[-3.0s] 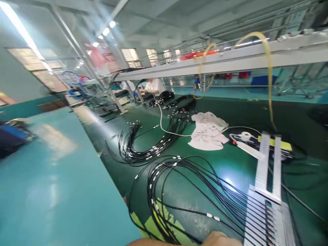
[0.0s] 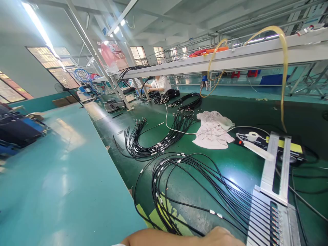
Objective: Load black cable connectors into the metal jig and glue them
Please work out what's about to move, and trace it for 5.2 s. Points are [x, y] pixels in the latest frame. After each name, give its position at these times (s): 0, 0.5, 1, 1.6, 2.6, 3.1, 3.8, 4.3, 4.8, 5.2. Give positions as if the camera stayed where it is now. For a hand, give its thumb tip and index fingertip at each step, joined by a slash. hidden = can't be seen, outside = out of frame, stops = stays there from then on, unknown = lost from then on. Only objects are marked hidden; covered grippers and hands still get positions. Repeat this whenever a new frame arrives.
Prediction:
black cable with white labels: hidden hidden [201, 205] [205, 208] stops
black cable with white labels: hidden hidden hidden hidden hidden hidden hidden hidden outside [213, 222]

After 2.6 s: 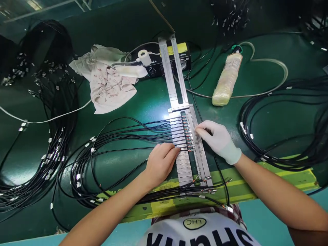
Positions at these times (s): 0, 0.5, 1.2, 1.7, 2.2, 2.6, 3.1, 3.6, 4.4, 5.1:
black cable with white labels: hidden hidden hidden hidden [168, 198] [142, 176] [139, 182] [140, 172] [138, 174] [142, 181]
left hand: [177, 154]/[180, 150] [176, 155]/[181, 151] [170, 186]/[173, 173] [168, 197]/[166, 199] [165, 196]/[163, 199] [138, 180]/[139, 179] [177, 171]/[182, 168] [176, 163]/[182, 155] [174, 161]/[179, 156] [182, 167]/[191, 162]
right hand: [198, 129]/[196, 133] [197, 129]/[195, 131] [198, 132]/[196, 134] [198, 133]/[196, 135] [198, 132]/[195, 134] [198, 132]/[196, 135] [198, 131]/[195, 133] [197, 130]/[195, 132] [192, 152]/[191, 154] [191, 153]/[194, 158]

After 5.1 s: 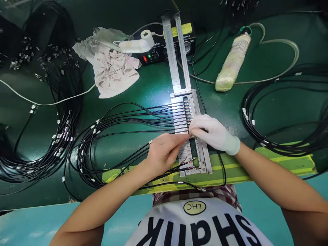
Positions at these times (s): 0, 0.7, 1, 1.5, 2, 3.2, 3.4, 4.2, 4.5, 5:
black cable with white labels: [143, 152] [144, 151] [143, 151] [143, 152] [143, 153] [139, 155] [138, 155] [144, 147] [145, 143] [147, 143]
left hand: [181, 144]/[190, 138] [184, 140]/[188, 135] [190, 138]/[190, 146] [189, 140]/[190, 145] [190, 143]/[189, 147] [180, 148]/[185, 139] [180, 148]/[185, 140] [175, 141]/[180, 136] [177, 139]/[181, 134] [175, 142]/[181, 136]
right hand: [190, 131]/[193, 137] [191, 130]/[193, 135] [191, 132]/[193, 136] [190, 133]/[193, 137] [190, 133]/[193, 138] [191, 139]/[190, 143] [191, 138]/[190, 142] [197, 114]/[193, 119] stops

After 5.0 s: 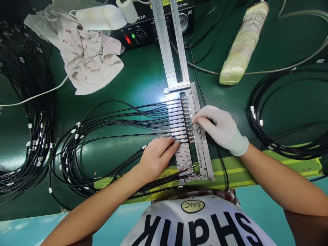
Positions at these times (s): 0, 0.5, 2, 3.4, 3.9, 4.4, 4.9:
black cable with white labels: [138, 156] [132, 167] hidden hidden hidden hidden hidden
black cable with white labels: hidden hidden hidden hidden [130, 174] [132, 180] [137, 171]
left hand: [172, 150]/[180, 144] [169, 158]/[177, 149] [172, 153]/[175, 149] [169, 157]/[178, 150] [171, 169]/[177, 160] [168, 168]/[179, 161] [171, 162]/[182, 156]

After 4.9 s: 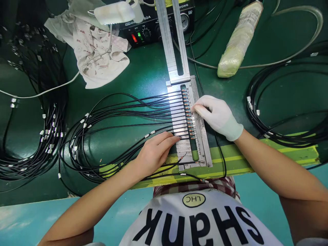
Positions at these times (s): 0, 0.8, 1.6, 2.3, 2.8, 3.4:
black cable with white labels: hidden [136, 167] [129, 176] [133, 152] [133, 151] [130, 164]
left hand: [171, 145]/[181, 140] [174, 162]/[178, 152] [167, 165]/[174, 162] [166, 152]/[179, 142] [167, 151]/[177, 144] [166, 157]/[176, 147]

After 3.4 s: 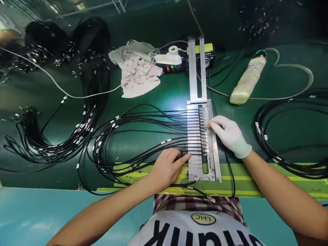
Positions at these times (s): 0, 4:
looped bunch of black cables: [102, 137] [114, 138]
left hand: [180, 163]/[190, 155] [109, 162]/[101, 141]
right hand: [211, 123]/[207, 126] [161, 160]/[155, 161]

